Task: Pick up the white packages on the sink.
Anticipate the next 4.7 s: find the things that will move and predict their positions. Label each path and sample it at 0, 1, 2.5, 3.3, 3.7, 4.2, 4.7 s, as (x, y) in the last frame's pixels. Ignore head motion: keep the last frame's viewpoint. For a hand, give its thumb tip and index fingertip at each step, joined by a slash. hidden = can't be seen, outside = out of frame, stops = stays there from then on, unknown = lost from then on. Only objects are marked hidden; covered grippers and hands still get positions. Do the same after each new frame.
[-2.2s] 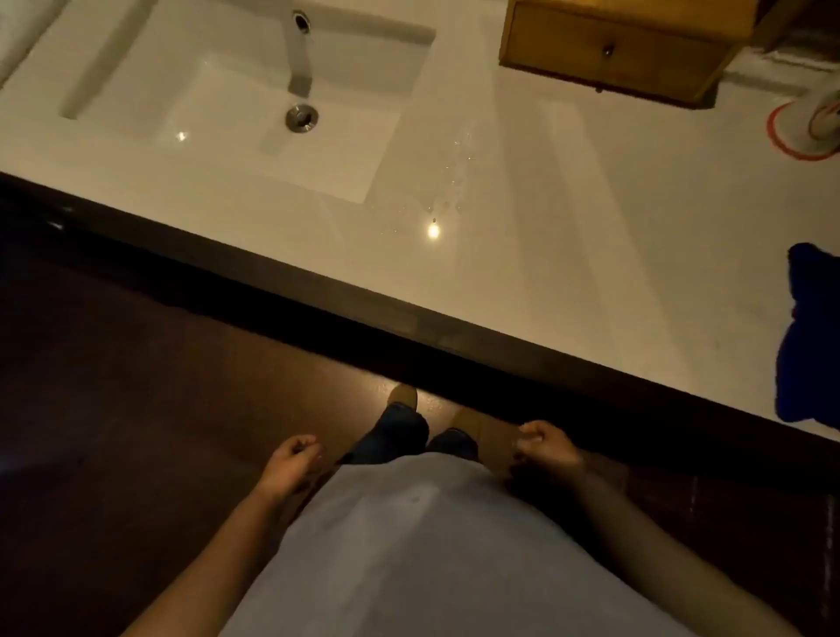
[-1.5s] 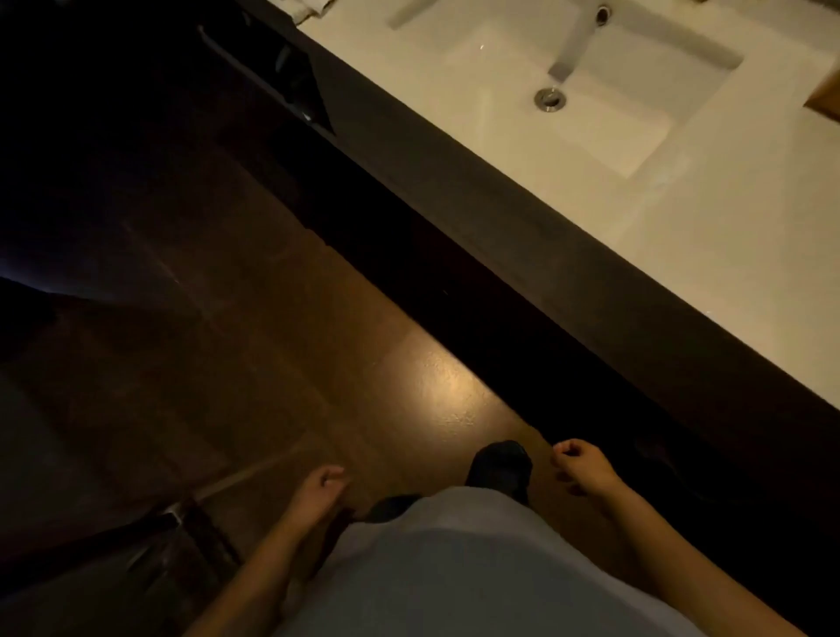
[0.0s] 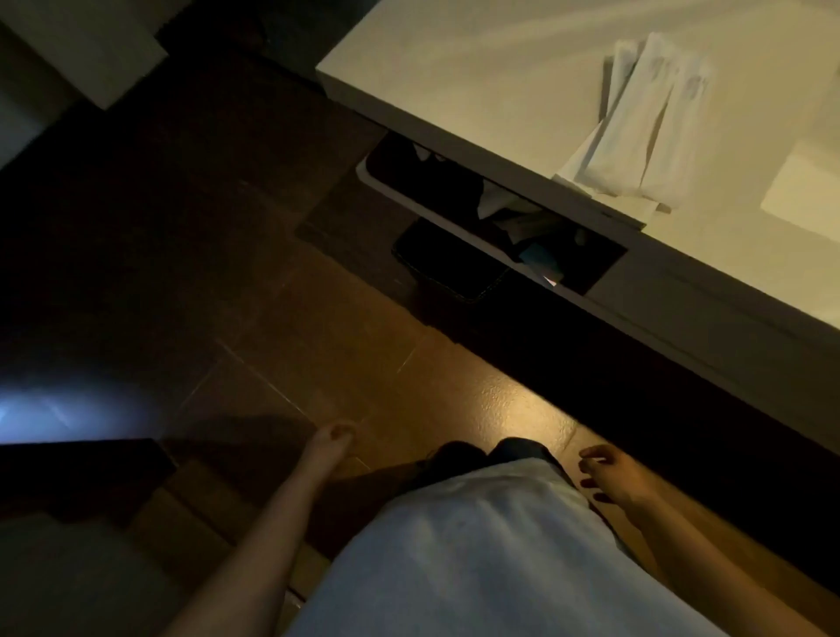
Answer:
white toothbrush package: (677, 131) (677, 131) (681, 146) (670, 112) (669, 131) (709, 335) outside
white toothbrush package: (612, 112) (612, 112) (620, 122) (610, 96) (603, 98) (630, 236) (601, 427)
white toothbrush package: (634, 118) (634, 118) (644, 143) (621, 114) (619, 120) (626, 259) (588, 436)
white toothbrush package: hidden hidden hidden (645, 125) (646, 143) (678, 334) (527, 633)
left hand: (349, 434)/(356, 427) (439, 283)/(436, 282) (645, 125)/(636, 125) (627, 103)/(632, 101) (619, 105)/(624, 105) (632, 248)/(651, 239) (591, 430)/(609, 432)
right hand: (584, 463)/(581, 458) (582, 331)/(584, 327) (683, 147)/(704, 145) (659, 117)/(667, 106) (657, 126)/(682, 122) (683, 338)/(719, 330) (535, 634)/outside

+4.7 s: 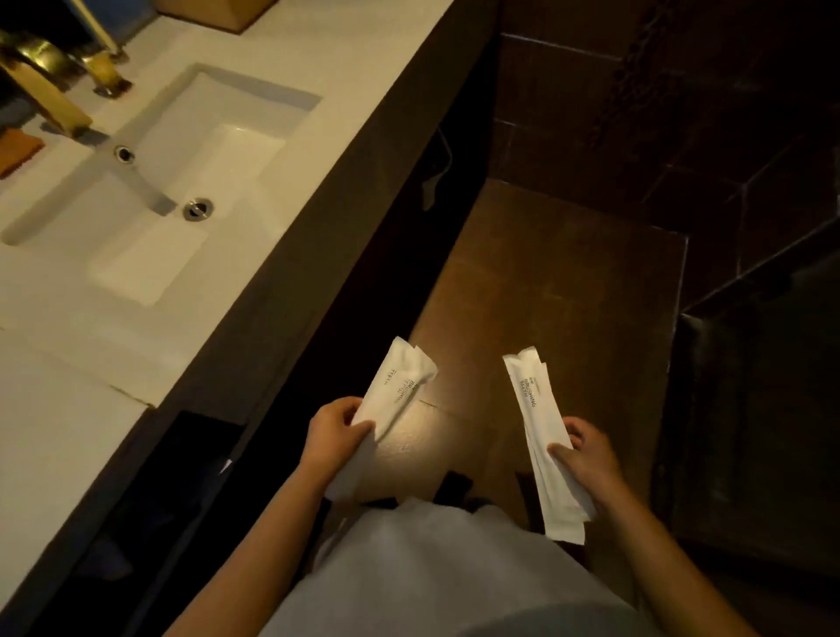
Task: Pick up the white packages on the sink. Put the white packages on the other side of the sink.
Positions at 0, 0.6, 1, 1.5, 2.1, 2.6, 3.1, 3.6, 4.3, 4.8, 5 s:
white toothbrush package: (551, 437) (624, 328) (673, 267) (623, 108) (545, 78) outside outside outside outside outside outside
white toothbrush package: (369, 414) (439, 332) (515, 188) (519, 165) (469, 121) outside outside outside outside outside outside
white toothbrush package: (381, 420) (450, 337) (525, 196) (530, 166) (478, 120) outside outside outside outside outside outside
white toothbrush package: (546, 453) (623, 337) hidden hidden hidden outside outside outside hidden hidden hidden
left hand: (373, 423)/(373, 405) (457, 323)/(450, 317) (532, 173)/(527, 171) (538, 145)/(528, 144) (483, 99)/(473, 98) outside outside outside outside outside outside
right hand: (544, 448)/(551, 428) (625, 331)/(627, 321) (678, 260)/(683, 259) (636, 97)/(627, 93) (558, 67)/(547, 67) outside outside outside outside outside outside

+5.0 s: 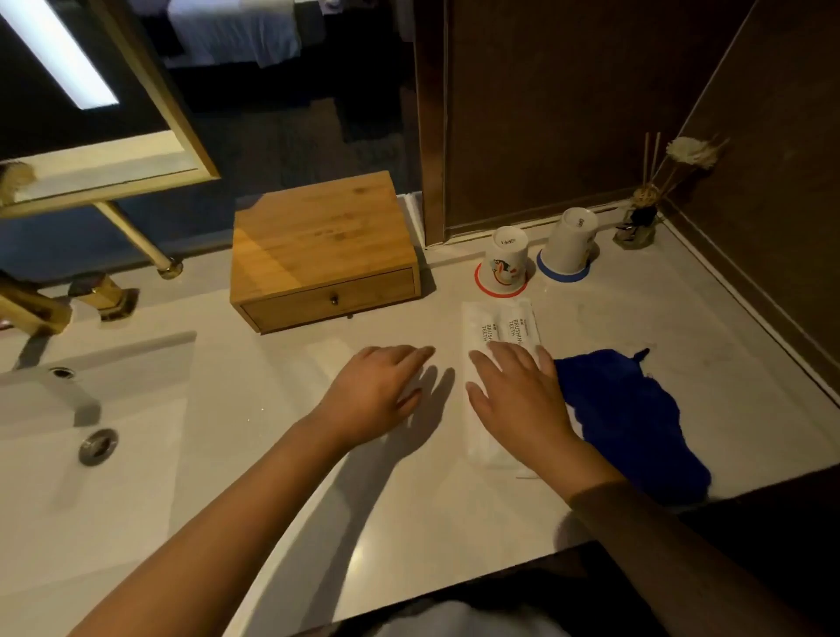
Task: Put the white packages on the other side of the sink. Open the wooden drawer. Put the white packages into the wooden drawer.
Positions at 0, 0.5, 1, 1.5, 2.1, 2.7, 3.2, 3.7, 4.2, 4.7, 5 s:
white toothbrush package: (522, 374) (522, 374) (522, 374) (522, 374) (522, 374) (522, 374) (511, 383) (477, 319) (290, 295) (322, 318) (334, 324)
wooden drawer with knob: (333, 298) (333, 298) (329, 296) (338, 339) (340, 381) stops
left hand: (423, 391)/(431, 350) (298, 248)/(310, 214) stops
right hand: (470, 387)/(476, 355) (342, 287)/(356, 291) (324, 295)/(320, 312) (338, 339)/(327, 346) (340, 380)/(328, 385) (459, 363)/(477, 354) (477, 362)/(486, 347) (484, 313)/(483, 320) (287, 302)/(290, 298) (333, 348)/(318, 330) (330, 331)/(328, 314)

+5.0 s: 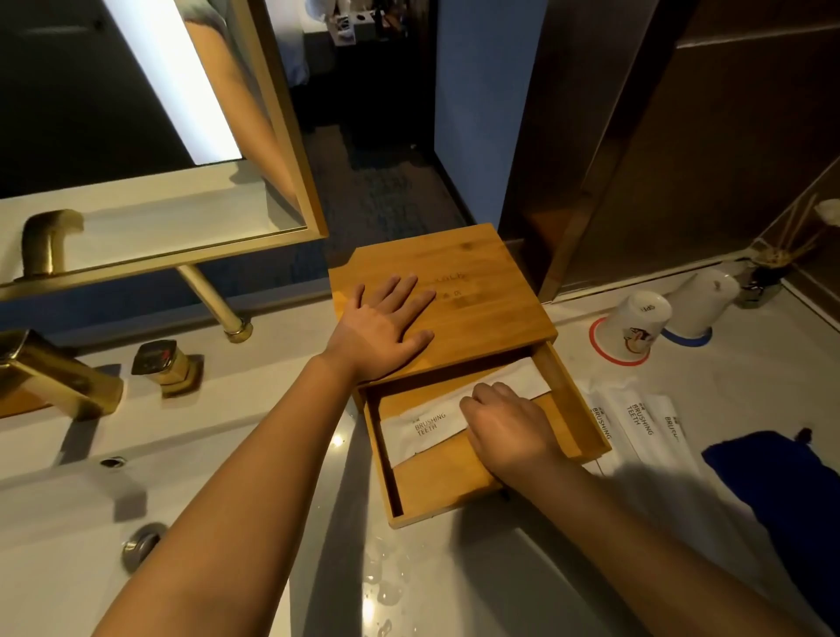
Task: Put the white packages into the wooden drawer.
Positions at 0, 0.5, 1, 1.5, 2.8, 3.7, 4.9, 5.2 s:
white toothbrush package: (466, 410) (455, 386) hidden hidden hidden hidden hidden hidden
white toothbrush package: (630, 479) (630, 479) (630, 479) (630, 479) (478, 400) (467, 409) (461, 394) (461, 394)
right hand: (468, 421)/(458, 398) (433, 425)/(435, 376) (419, 399)/(434, 372) (542, 431)/(537, 409) (493, 408)/(489, 403) (445, 444)/(455, 400) (608, 428)/(613, 414) (641, 488)/(645, 463)

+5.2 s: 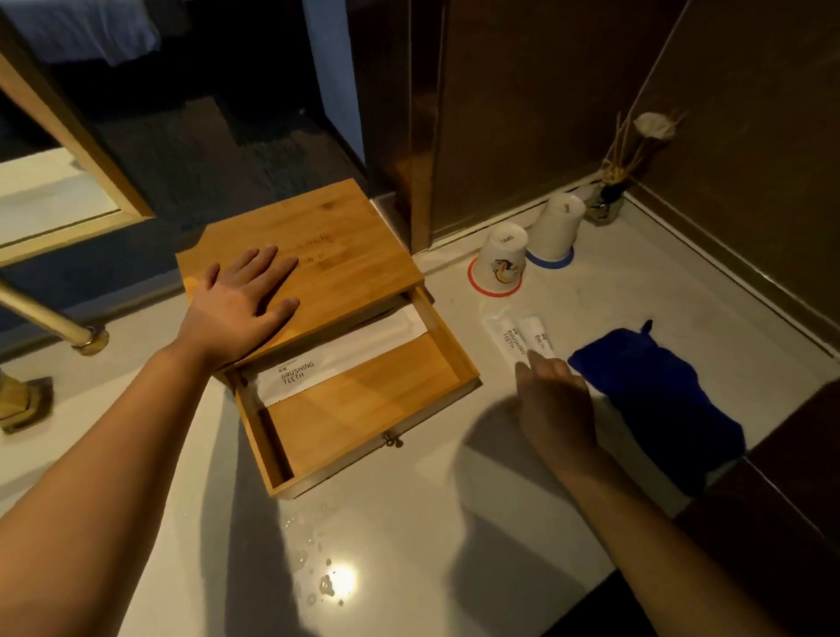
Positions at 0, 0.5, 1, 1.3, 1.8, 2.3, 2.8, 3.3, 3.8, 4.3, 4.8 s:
white toothbrush package: (541, 391) (542, 397) (501, 328) (355, 370) (357, 395) (356, 392) (355, 383) stops
white toothbrush package: (568, 391) (568, 391) (568, 391) (568, 391) (568, 391) (568, 391) (568, 391) (568, 391) (552, 395) (538, 364) (425, 261)
right hand: (521, 404)/(524, 381) (527, 402)/(525, 399) (498, 324)/(502, 323) (379, 373)/(372, 375) (349, 411)/(353, 402) (337, 431)/(342, 389) (337, 423)/(346, 382) (520, 350)/(523, 345) (541, 403)/(549, 386) (544, 351)/(531, 347) (435, 289)/(442, 288)

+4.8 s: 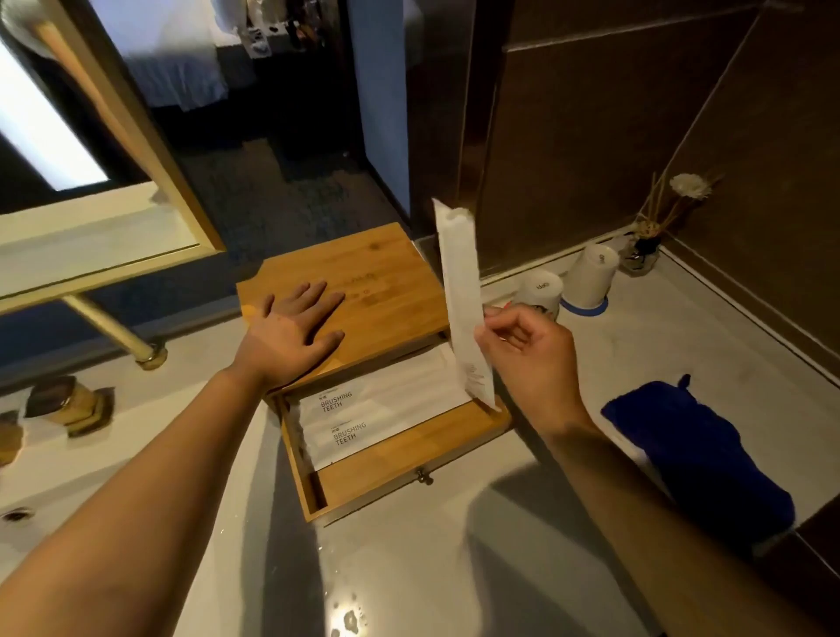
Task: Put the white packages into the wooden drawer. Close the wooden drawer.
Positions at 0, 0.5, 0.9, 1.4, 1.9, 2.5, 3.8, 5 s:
white toothbrush package: (465, 305) (400, 420) (399, 447) (401, 447) (399, 445) (399, 445) hidden hidden
wooden drawer with knob: (417, 472) (417, 472) (417, 472) (417, 472) (417, 472) (413, 467) (369, 370) (403, 379)
left hand: (341, 327)/(340, 286) (338, 326)/(339, 287) (337, 326)/(337, 286) (337, 327)/(337, 287) (335, 326)/(336, 287) (337, 328)/(337, 288) (337, 329)/(338, 289) (558, 570)/(512, 513)
right hand: (472, 331)/(480, 330) (408, 429)/(400, 420) (384, 452)/(395, 461) (363, 442)/(357, 406) (451, 450)/(454, 469) (418, 463)/(404, 488) (371, 370)/(358, 386) (674, 484)/(652, 434)

